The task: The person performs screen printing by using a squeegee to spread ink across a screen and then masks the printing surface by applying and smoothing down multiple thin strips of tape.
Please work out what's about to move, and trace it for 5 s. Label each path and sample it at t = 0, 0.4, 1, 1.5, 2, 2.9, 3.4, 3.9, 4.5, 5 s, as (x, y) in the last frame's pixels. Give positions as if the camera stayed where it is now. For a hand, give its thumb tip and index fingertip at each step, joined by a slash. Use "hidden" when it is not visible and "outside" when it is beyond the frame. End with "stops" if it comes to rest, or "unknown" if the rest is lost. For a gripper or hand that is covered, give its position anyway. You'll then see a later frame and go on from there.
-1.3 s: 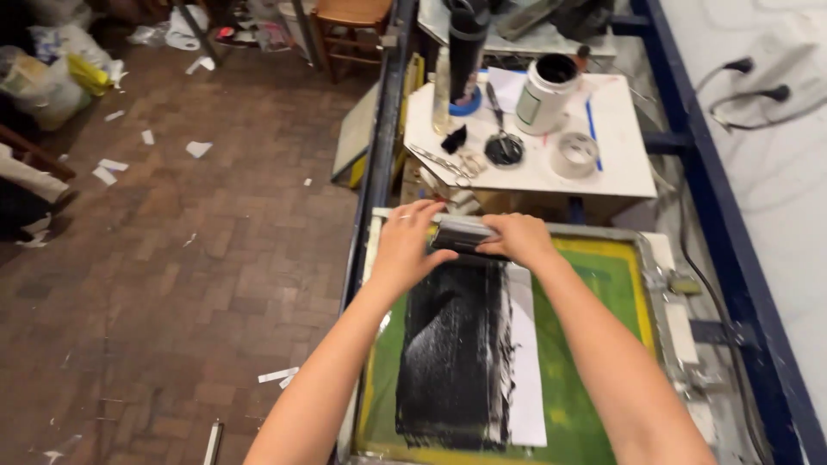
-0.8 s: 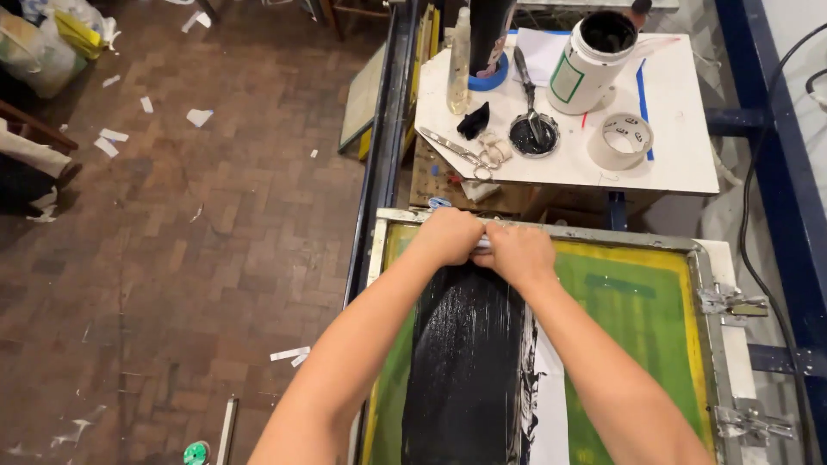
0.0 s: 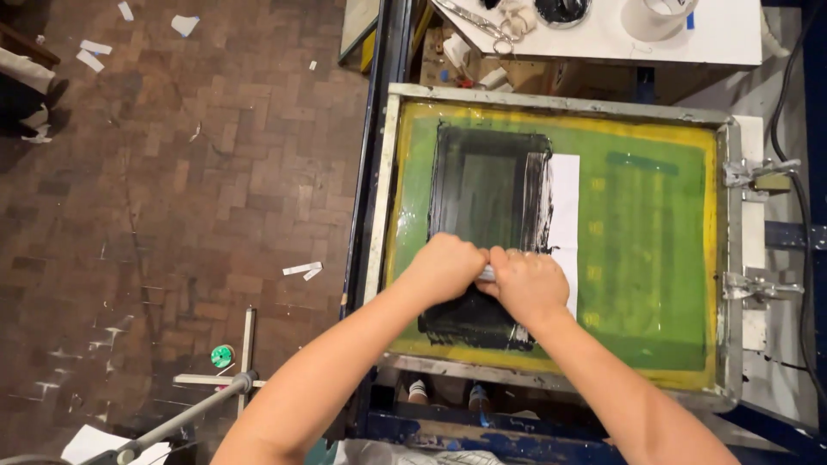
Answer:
metal-handled squeegee: (486, 274) (486, 320) (482, 117) (467, 204) (467, 304) (489, 147) (494, 117) (478, 175) (461, 343) (590, 296)
green mesh printing screen with metal frame: (558, 243) (558, 243) (558, 243) (558, 243) (558, 243) (537, 235) (540, 232) (543, 229) (540, 228) (536, 229)
left hand: (469, 274)/(470, 268) (466, 315)/(469, 315) (468, 116)/(467, 116) (450, 208)/(450, 203) (443, 304)/(449, 299) (411, 357)/(415, 345) unknown
right hand: (481, 289)/(502, 268) (478, 334)/(503, 311) (479, 136)/(495, 107) (465, 216)/(483, 195) (470, 317)/(483, 295) (496, 163)/(520, 146) (494, 134)/(523, 114) (472, 192)/(511, 184) (468, 353)/(483, 345) (622, 286)/(590, 284)

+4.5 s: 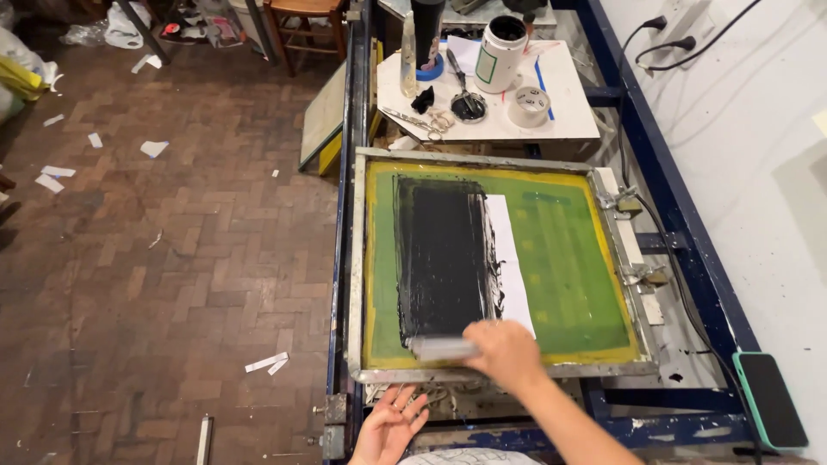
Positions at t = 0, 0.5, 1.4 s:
metal-handled squeegee: (448, 347) (538, 288) (500, 293)
right hand: (456, 355)/(467, 345) (557, 274)/(536, 279) (493, 310)/(510, 312)

